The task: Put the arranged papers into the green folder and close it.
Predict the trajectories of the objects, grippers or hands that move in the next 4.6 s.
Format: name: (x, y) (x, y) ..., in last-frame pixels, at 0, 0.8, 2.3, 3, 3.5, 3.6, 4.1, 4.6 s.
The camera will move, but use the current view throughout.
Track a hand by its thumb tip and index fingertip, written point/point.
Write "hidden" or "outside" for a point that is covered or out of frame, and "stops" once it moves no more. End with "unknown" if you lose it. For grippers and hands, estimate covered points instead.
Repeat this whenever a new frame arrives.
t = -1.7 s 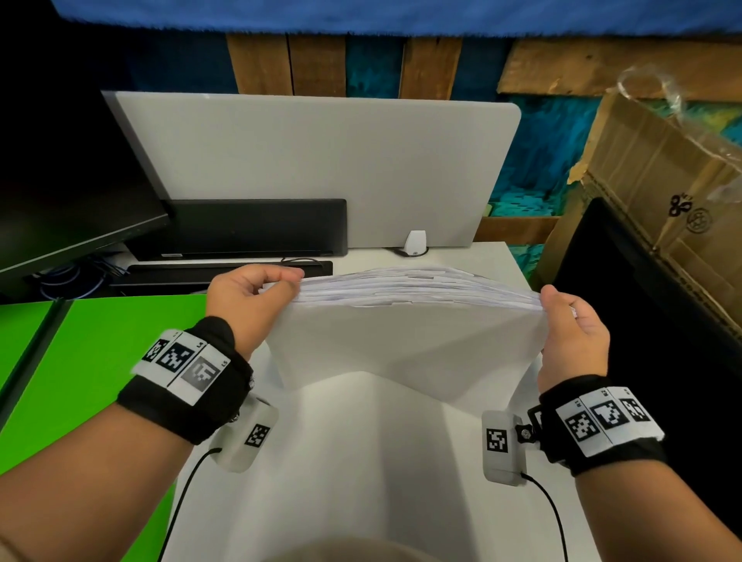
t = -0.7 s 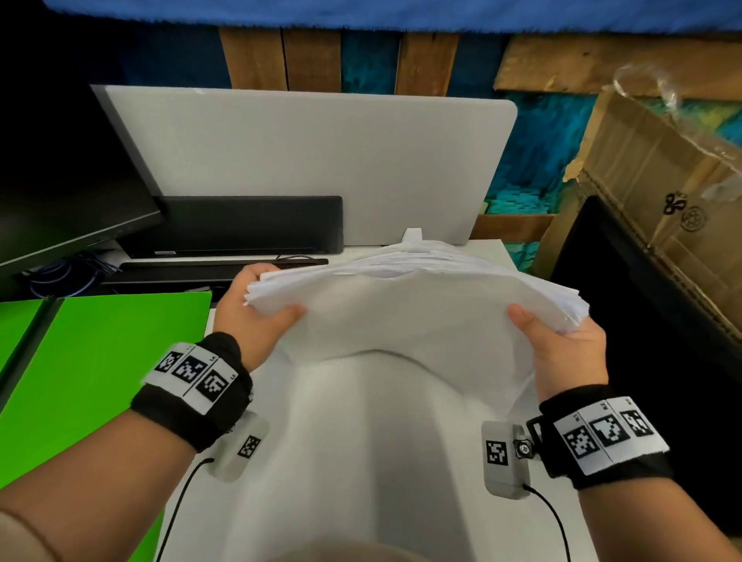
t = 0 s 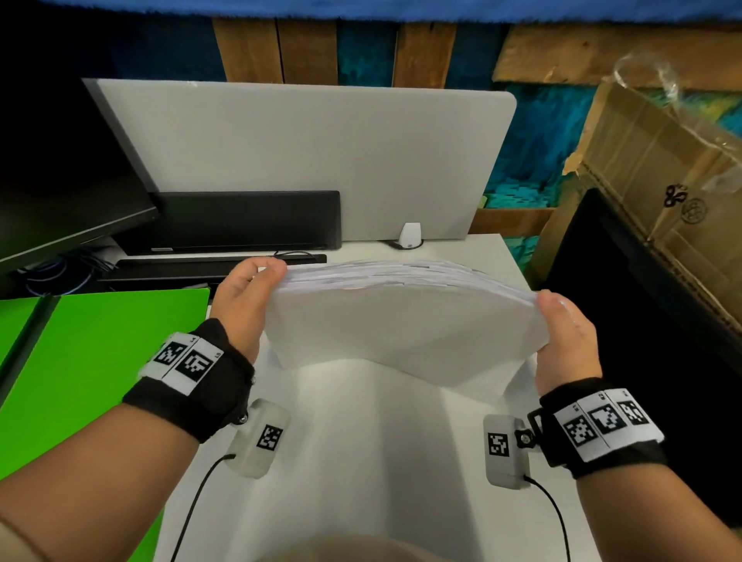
stack of white papers: (406, 321) (429, 305) (426, 285) (431, 299) (434, 296) (434, 297) (433, 273) (427, 288)
left hand: (288, 267)/(291, 270) (402, 266)/(399, 252) (370, 226)/(347, 180) (376, 249)/(361, 206) (393, 208)/(367, 198) (389, 222)/(368, 198) (385, 256)/(374, 235) (376, 264)/(366, 261)
right hand: (538, 293)/(523, 297) (451, 273)/(464, 267) (532, 225)/(521, 189) (529, 226)/(542, 209) (587, 184)/(571, 226) (577, 174)/(558, 208) (503, 249)/(528, 234) (477, 267)/(503, 249)

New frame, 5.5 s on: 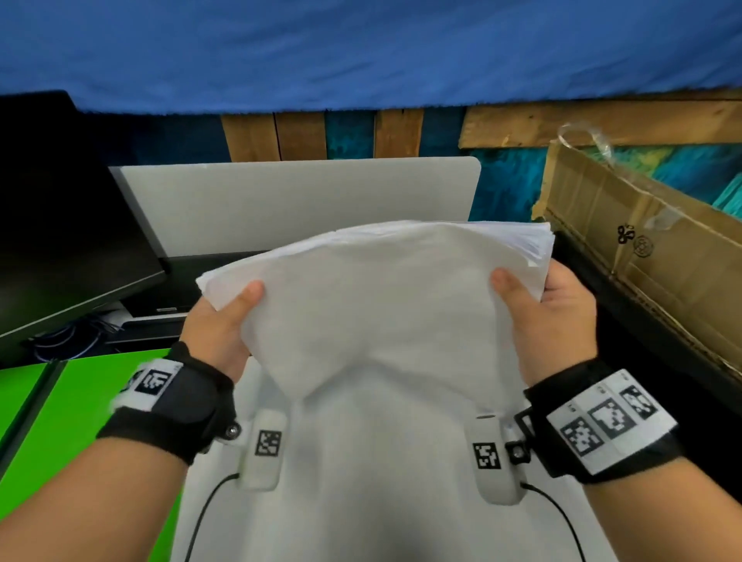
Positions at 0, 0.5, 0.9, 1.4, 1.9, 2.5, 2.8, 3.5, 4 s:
stack of white papers: (383, 301) (383, 362) (382, 371) (382, 340) (387, 360) (417, 307) (390, 306) (379, 340) (391, 337)
left hand: (269, 280)/(266, 267) (290, 343)/(282, 326) (272, 320)/(277, 337) (310, 330)/(288, 331) (308, 359)/(281, 354) (354, 275)/(355, 268) (317, 292)/(316, 281) (332, 295)/(319, 274) (318, 280)/(318, 229)
right hand: (494, 270)/(499, 260) (486, 333)/(490, 334) (497, 314)/(488, 332) (465, 339)/(476, 336) (461, 362)/(476, 356) (485, 327)/(497, 319) (494, 288)/(498, 282) (431, 307)/(442, 284) (479, 269)/(513, 229)

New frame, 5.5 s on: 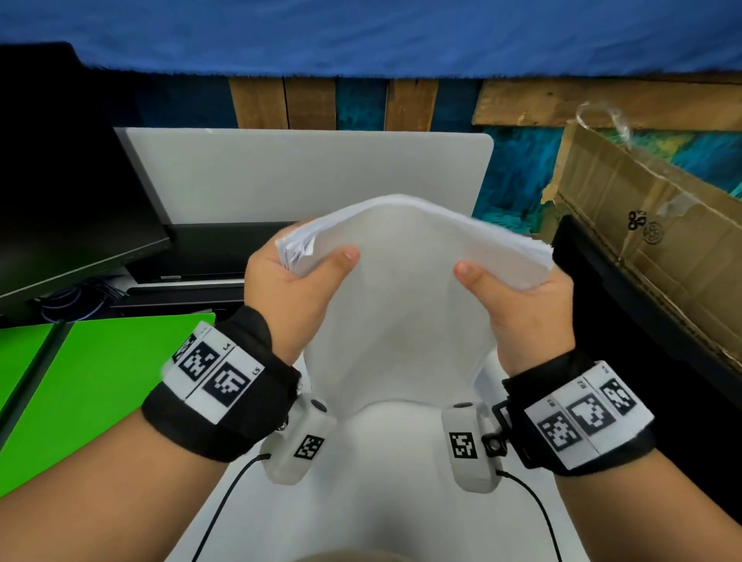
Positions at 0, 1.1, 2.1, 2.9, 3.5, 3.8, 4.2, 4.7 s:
stack of white papers: (402, 304) (415, 343) (391, 340) (388, 334) (391, 333) (387, 343) (387, 353) (398, 345)
left hand: (351, 249)/(344, 221) (422, 283)/(423, 281) (305, 334)/(287, 315) (277, 284)/(280, 271) (293, 296)/(284, 278) (305, 321)/(294, 305) (307, 322)/(284, 293) (387, 290)/(391, 278)
right hand: (458, 268)/(484, 245) (437, 278)/(431, 270) (481, 341)/(488, 327) (515, 290)/(507, 309) (489, 313)/(493, 301) (473, 344)/(483, 323) (473, 350)/(477, 328) (473, 326)/(487, 306)

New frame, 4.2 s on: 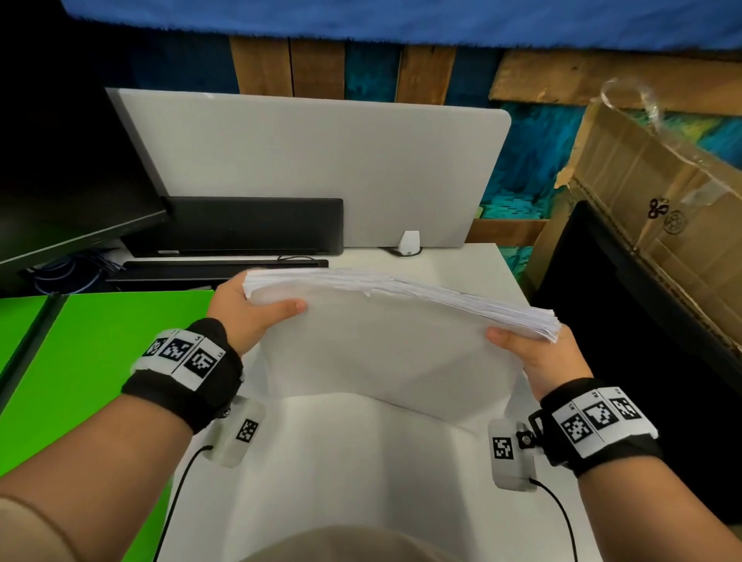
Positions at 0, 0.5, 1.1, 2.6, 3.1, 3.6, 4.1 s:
stack of white papers: (392, 338) (405, 331) (393, 265) (122, 372) (252, 384) (331, 382) (338, 398)
green folder: (75, 365) (75, 365) (75, 365) outside (65, 430) (184, 405) (186, 413)
left hand: (310, 303)/(287, 272) (396, 273)/(400, 261) (298, 284)/(303, 262) outside (138, 418)/(146, 409) (236, 414)/(236, 404) (243, 413)/(239, 405)
right hand: (482, 338)/(487, 315) (484, 313)/(501, 293) (456, 283)/(478, 259) (183, 363)/(185, 350) (296, 372)/(298, 355) (371, 371)/(373, 356) (376, 391)/(386, 381)

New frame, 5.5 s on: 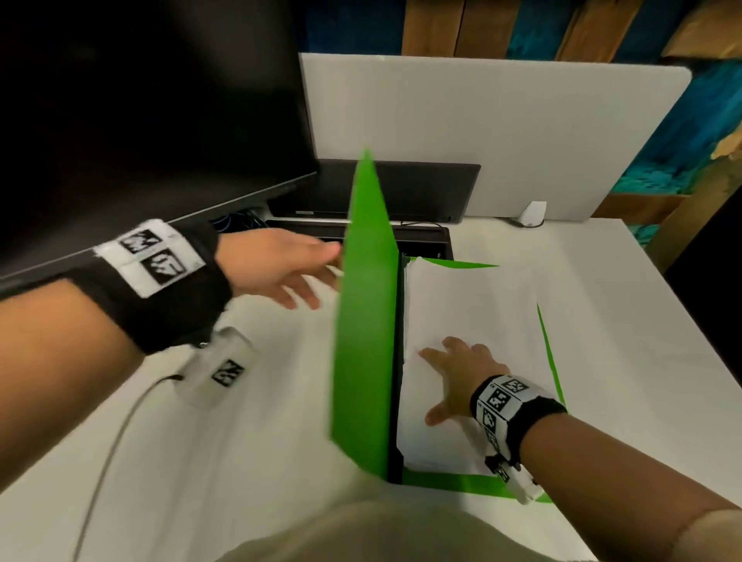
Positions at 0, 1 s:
green folder: (371, 342) (432, 381)
left hand: (356, 258)/(348, 278) (371, 383)/(349, 380)
right hand: (424, 423)/(419, 348) (505, 371)/(509, 374)

